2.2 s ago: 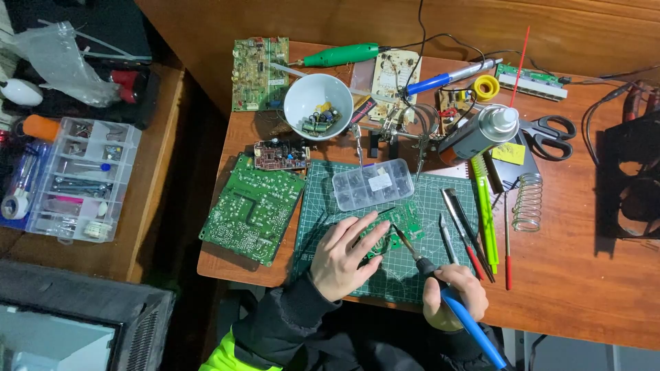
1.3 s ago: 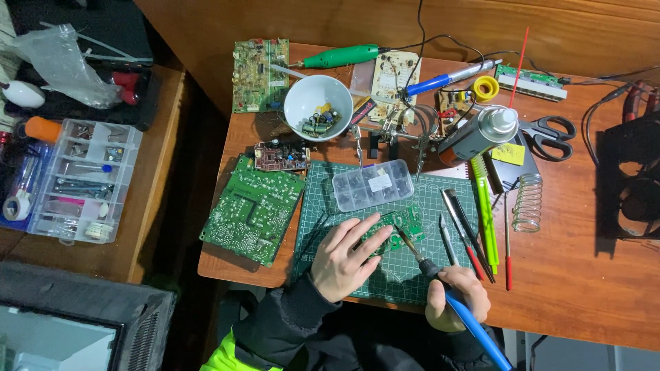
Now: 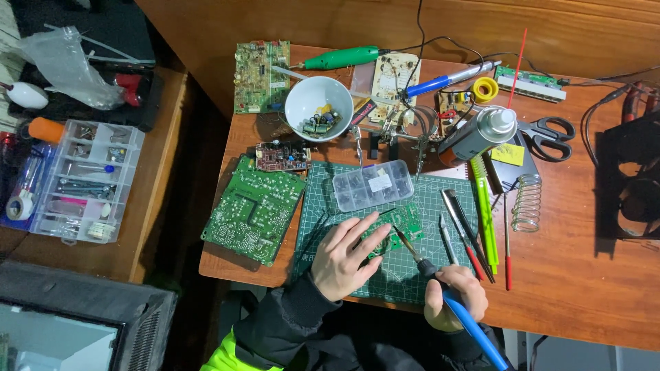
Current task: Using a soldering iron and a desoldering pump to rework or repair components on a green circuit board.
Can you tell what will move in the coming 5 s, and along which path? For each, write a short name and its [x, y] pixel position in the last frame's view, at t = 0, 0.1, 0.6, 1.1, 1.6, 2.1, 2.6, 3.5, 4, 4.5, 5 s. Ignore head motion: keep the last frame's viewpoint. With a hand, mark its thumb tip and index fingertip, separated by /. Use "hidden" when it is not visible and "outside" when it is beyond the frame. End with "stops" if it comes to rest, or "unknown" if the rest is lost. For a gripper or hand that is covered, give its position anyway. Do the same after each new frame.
blue-handled soldering iron: [450, 297] [449, 296] [449, 296] [449, 297] [449, 297] [447, 295] [455, 297] [465, 299] [473, 297] stops
right hand: [434, 279]/[440, 276] [433, 278]/[440, 275] [433, 280]/[439, 274] [432, 278]/[439, 275] [433, 280]/[440, 276] [429, 279]/[437, 273] [441, 280]/[448, 276] [457, 282]/[459, 278] [472, 293]/[470, 278] [464, 297]/[467, 275] [452, 280]/[468, 276]

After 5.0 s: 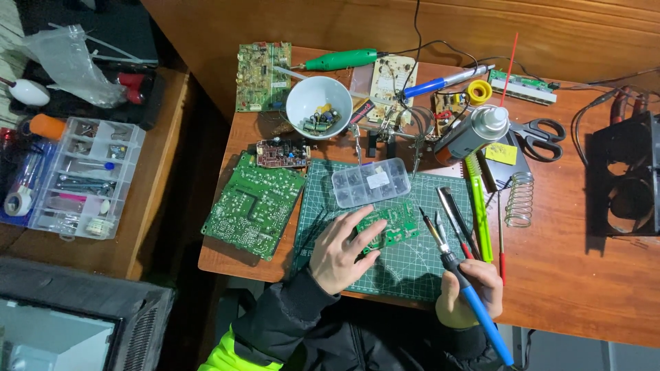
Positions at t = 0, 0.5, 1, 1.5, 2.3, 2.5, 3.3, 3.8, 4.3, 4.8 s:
blue-handled soldering iron: [464, 285] [457, 291] [453, 289] [455, 291] [457, 293] [465, 295] [489, 305] [490, 312] [492, 310] [473, 291]
right hand: [448, 272]/[464, 268] [437, 279]/[450, 269] [436, 274]/[446, 268] [442, 274]/[449, 271] [446, 274]/[453, 271] [458, 275]/[460, 276] [477, 294]/[481, 282] [475, 289]/[473, 291] [477, 295]/[479, 287] [460, 278]/[462, 269]

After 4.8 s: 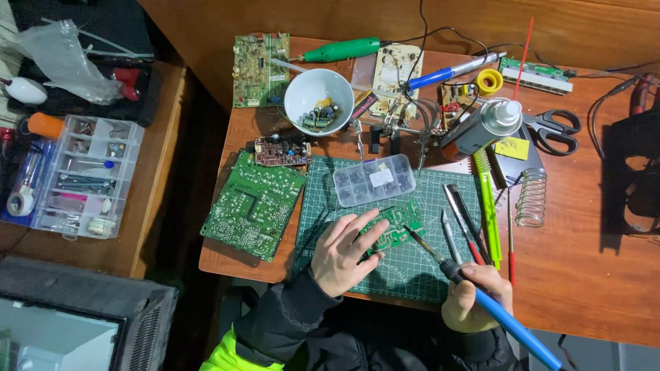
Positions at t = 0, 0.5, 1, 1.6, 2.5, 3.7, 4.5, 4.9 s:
blue-handled soldering iron: [481, 297] [461, 292] [461, 291] [460, 285] [456, 286] stops
right hand: [467, 284]/[469, 273] [449, 277]/[450, 271] [450, 276]/[450, 270] [447, 272]/[449, 264] [440, 270]/[444, 262] stops

